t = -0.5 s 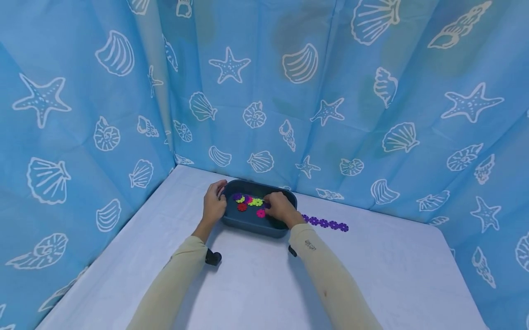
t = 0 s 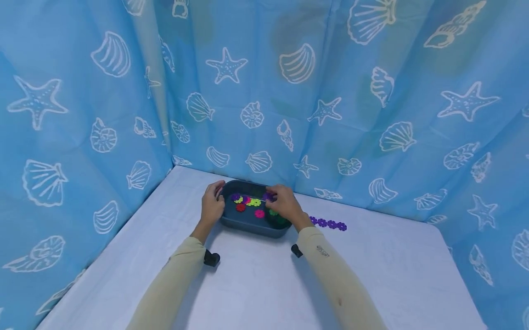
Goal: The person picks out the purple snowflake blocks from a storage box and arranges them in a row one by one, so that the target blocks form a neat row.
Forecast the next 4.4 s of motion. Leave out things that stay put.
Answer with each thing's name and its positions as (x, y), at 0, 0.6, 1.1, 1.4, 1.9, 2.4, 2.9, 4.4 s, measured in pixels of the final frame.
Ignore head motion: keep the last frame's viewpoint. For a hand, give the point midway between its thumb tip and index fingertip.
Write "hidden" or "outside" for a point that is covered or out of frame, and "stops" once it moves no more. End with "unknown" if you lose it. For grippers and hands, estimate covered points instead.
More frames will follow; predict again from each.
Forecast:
purple snowflake block: (268, 196) (330, 203) (355, 226) (355, 228) (353, 228) (353, 228) hidden (351, 229)
right hand: (270, 194) (330, 200) (353, 222) (353, 224) (351, 225) (350, 223) (316, 199) (248, 204)

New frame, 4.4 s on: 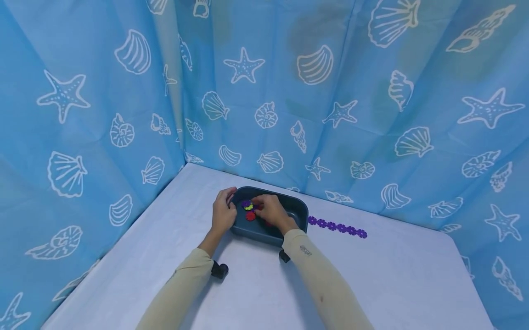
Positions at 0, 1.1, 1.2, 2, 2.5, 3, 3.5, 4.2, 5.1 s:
purple snowflake block: (255, 207) (266, 199) (277, 197) (368, 225) (375, 238) stops
right hand: (257, 204) (271, 196) (280, 193) (369, 220) (373, 232) (372, 231) (364, 220) (274, 201) (256, 214)

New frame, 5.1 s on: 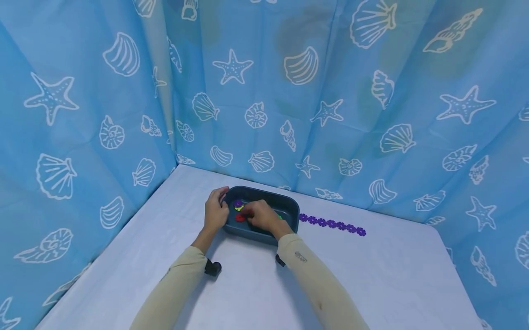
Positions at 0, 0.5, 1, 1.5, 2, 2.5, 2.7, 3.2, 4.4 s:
purple snowflake block: hidden hidden (248, 213) (253, 214) (265, 211) (274, 204) (285, 202) (338, 211) (374, 235)
right hand: (249, 213) (246, 213) (248, 212) (254, 212) (262, 207) (274, 202) (287, 201) (337, 207) (371, 231)

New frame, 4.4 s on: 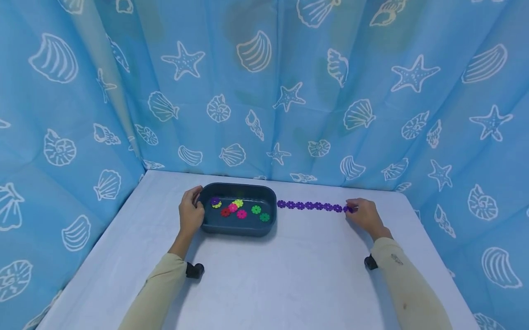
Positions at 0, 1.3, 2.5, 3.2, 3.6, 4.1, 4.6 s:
right hand: (347, 206) (304, 184) (222, 208) (227, 211) (223, 208) (223, 207) (225, 202)

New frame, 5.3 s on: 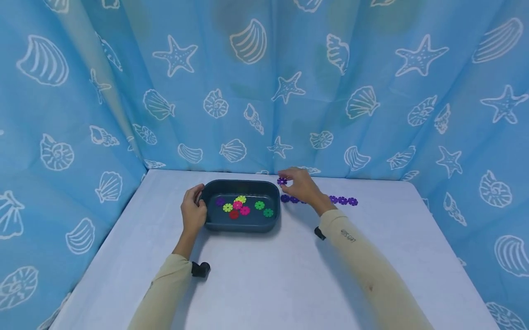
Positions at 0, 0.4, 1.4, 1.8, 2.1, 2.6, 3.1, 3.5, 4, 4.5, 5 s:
purple snowflake block: (282, 182) (336, 187) (365, 201) stops
right hand: (282, 180) (335, 185) (362, 199) (361, 199) (361, 198) (361, 197) (333, 182) (284, 178) (235, 197) (222, 206) (224, 208)

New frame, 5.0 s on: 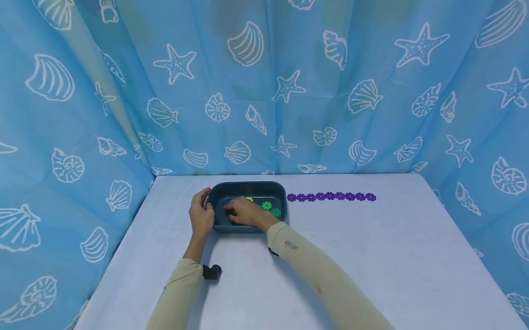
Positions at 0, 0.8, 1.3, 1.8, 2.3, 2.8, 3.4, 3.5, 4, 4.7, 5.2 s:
purple snowflake block: (229, 210) (235, 210) (233, 212) (233, 211) (235, 212) (235, 213) (234, 213) (235, 212) (233, 212) (238, 207) (284, 180)
right hand: (231, 211) (236, 209) (236, 212) (236, 211) (236, 211) (239, 215) (239, 215) (239, 214) (236, 212) (239, 203) (284, 178)

